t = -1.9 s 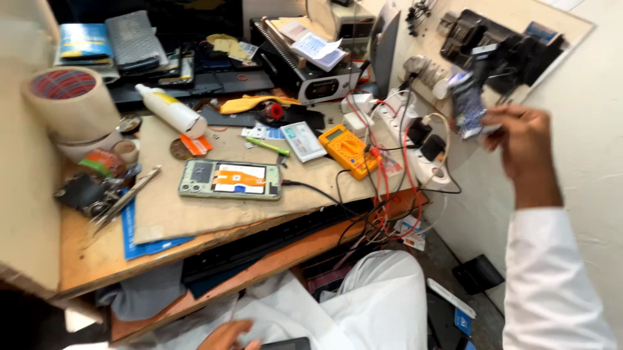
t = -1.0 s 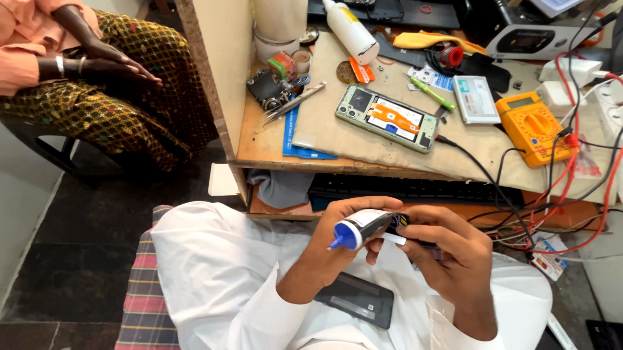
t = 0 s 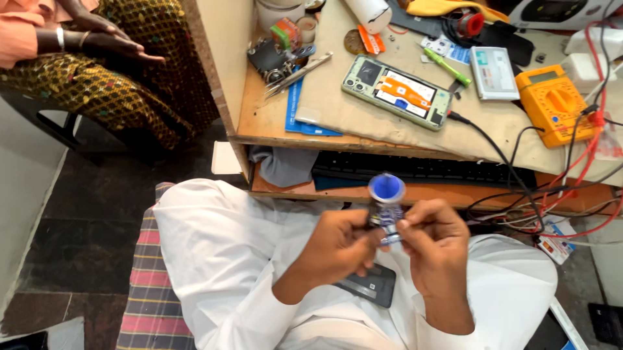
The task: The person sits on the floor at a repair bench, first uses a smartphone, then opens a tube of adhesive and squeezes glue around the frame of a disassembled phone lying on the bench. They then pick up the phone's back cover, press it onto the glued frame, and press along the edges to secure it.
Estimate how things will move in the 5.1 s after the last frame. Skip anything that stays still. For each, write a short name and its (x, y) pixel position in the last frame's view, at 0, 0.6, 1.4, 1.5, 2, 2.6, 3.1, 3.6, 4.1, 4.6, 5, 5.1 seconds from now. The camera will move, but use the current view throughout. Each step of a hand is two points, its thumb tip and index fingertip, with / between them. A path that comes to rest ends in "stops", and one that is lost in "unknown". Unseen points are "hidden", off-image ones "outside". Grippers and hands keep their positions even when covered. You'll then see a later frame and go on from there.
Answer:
black adhesive tube with blue nozzle: (387, 207) (374, 194) (370, 178) (366, 176) (349, 170) (342, 163) (398, 173) (408, 175) (383, 178) (375, 131) (243, 85) (233, 79)
left hand: (381, 235)/(388, 236) (369, 219)/(380, 215) (357, 196)/(370, 206) (355, 196)/(371, 205) (336, 184)/(350, 210) (334, 176)/(345, 206) (359, 142)/(364, 128) (366, 145)/(365, 134) (336, 130)/(339, 121) (365, 134)/(367, 99) (241, 96)/(261, 84) (231, 88)/(255, 83)
right hand: (401, 226)/(414, 219) (384, 239)/(386, 220) (372, 214)/(379, 196) (371, 213)/(378, 197) (371, 196)/(379, 156) (355, 187)/(365, 151) (396, 197)/(419, 168) (406, 201)/(431, 169) (399, 191)/(390, 163) (379, 163)/(389, 137) (301, 106)/(301, 89) (299, 69)/(300, 56)

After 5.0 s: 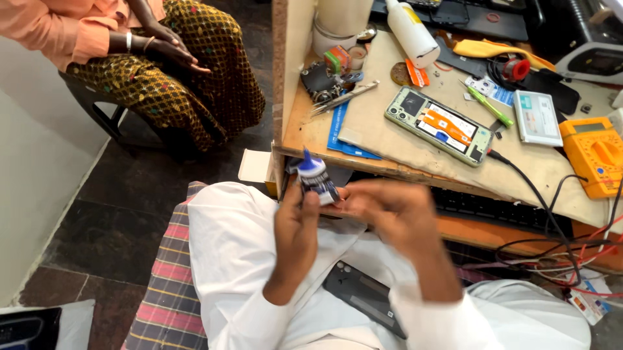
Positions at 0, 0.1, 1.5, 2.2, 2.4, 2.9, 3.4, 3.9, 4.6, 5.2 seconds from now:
black adhesive tube with blue nozzle: (317, 182) (309, 175) (389, 225) (393, 219) (381, 215) (385, 210) (370, 212) (390, 201) (406, 179) (424, 176)
metal tweezers: (346, 97) (346, 97) (448, 212) (453, 211) (440, 206) (429, 183) (441, 202) (473, 204) (446, 192) (441, 198)
left hand: (317, 195)/(330, 179) (310, 187)/(325, 176) (400, 236)/(391, 198) (400, 233)/(390, 188) (388, 232)/(376, 182) (389, 227)/(375, 175) (353, 209)/(375, 207) (418, 214)/(431, 188) (425, 170)/(435, 144) (436, 174)/(440, 152)
right hand: (359, 197)/(360, 179) (360, 163)/(361, 150) (442, 230)/(431, 189) (447, 233)/(439, 188) (433, 229)/(429, 184) (419, 201)/(425, 161) (431, 217)/(424, 185) (423, 204)/(422, 191) (444, 214)/(440, 180) (433, 214)/(439, 180)

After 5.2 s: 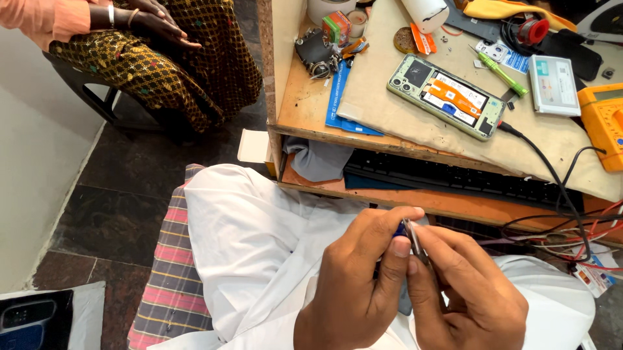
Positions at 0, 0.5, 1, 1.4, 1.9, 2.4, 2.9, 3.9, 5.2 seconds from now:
black adhesive tube with blue nozzle: (397, 235) (402, 244) (399, 234) (389, 229) (383, 228) (395, 232) (387, 239) (420, 256) (419, 232)
metal tweezers: (417, 246) (450, 247) (460, 250) (459, 247) (451, 245) (468, 249) (478, 244) (483, 254) (457, 225)
left hand: (407, 237)/(414, 209) (417, 244)/(421, 223) (427, 250)/(431, 230) (423, 248)/(428, 226) (417, 246)/(422, 223) (430, 252)/(435, 229) (426, 236)/(418, 230) (455, 257)/(438, 246) (442, 226)/(433, 213)
right hand: (410, 257)/(415, 226) (447, 257)/(456, 227) (469, 258)/(468, 236) (471, 259)/(463, 232) (464, 254)/(455, 230) (483, 250)/(486, 231) (495, 247)/(492, 232) (492, 265)/(483, 248) (464, 233)/(449, 221)

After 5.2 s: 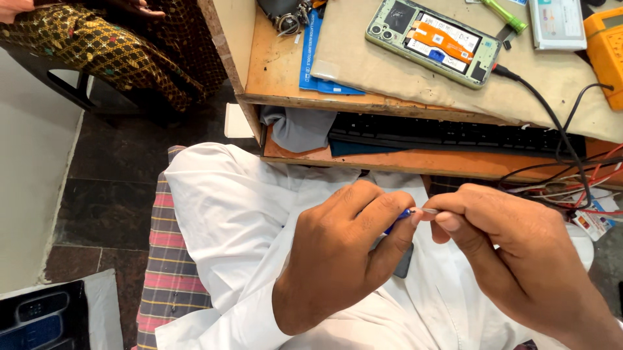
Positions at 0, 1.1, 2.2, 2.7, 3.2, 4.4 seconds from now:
black adhesive tube with blue nozzle: (391, 226) (340, 177) (363, 131) (369, 150) (381, 174) (424, 194)
metal tweezers: (434, 212) outside stops
left hand: (415, 218)/(405, 205) (342, 191)/(344, 136) (373, 131)/(375, 98) (366, 160)/(363, 128) (375, 196)/(379, 161) (417, 231)/(394, 172)
right hand: (442, 218)/(428, 205) (363, 216)/(361, 184) (366, 147)/(371, 133) (372, 195)/(377, 171) (394, 205)/(400, 184) (447, 207)/(419, 185)

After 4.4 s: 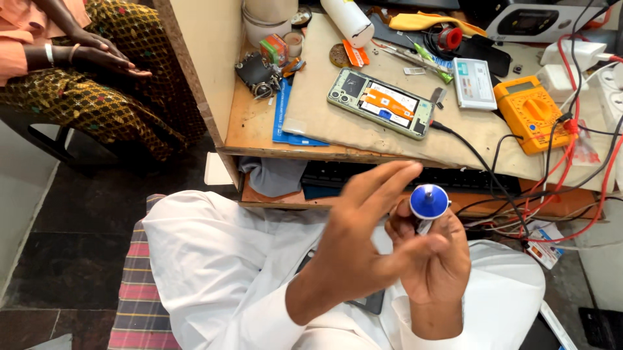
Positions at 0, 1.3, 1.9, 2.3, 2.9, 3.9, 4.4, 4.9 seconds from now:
black adhesive tube with blue nozzle: (427, 211) (410, 214) (419, 224) (422, 216) (428, 156) (364, 65) (366, 65) (357, 64)
left hand: (438, 234)/(409, 180) (428, 223)/(419, 197) (471, 265)/(456, 213) (462, 236)/(454, 220) (428, 170)/(407, 154) (348, 96)/(300, 44) (358, 96)/(301, 45) (358, 83)/(320, 40)
right hand: (451, 221)/(421, 204) (425, 220)/(405, 208) (444, 244)/(422, 223) (435, 227)/(422, 229) (443, 170)/(434, 158) (367, 67)/(367, 61) (369, 63)/(372, 61) (360, 71)/(366, 56)

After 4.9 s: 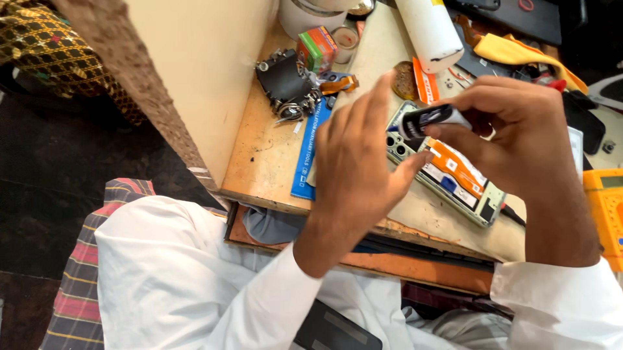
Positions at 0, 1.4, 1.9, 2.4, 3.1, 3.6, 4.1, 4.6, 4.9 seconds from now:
black adhesive tube with blue nozzle: (430, 122) (408, 113) (405, 108) (405, 113) (403, 121) (419, 115) (429, 124) (425, 122) (427, 119)
left hand: (426, 155)/(389, 77) (388, 175)/(380, 46) (376, 164)/(404, 38) (375, 178)/(396, 48) (412, 134)/(406, 115) (407, 117)/(414, 91) (393, 161)/(400, 53) (379, 186)/(402, 59) (378, 183)/(403, 61)
right hand: (432, 133)/(448, 115) (459, 21)/(432, 89) (454, 18)/(429, 83) (456, 24)/(427, 88) (422, 38)/(414, 84) (417, 106)/(400, 98) (445, 112)/(421, 101) (442, 110)/(420, 102) (440, 106)/(421, 96)

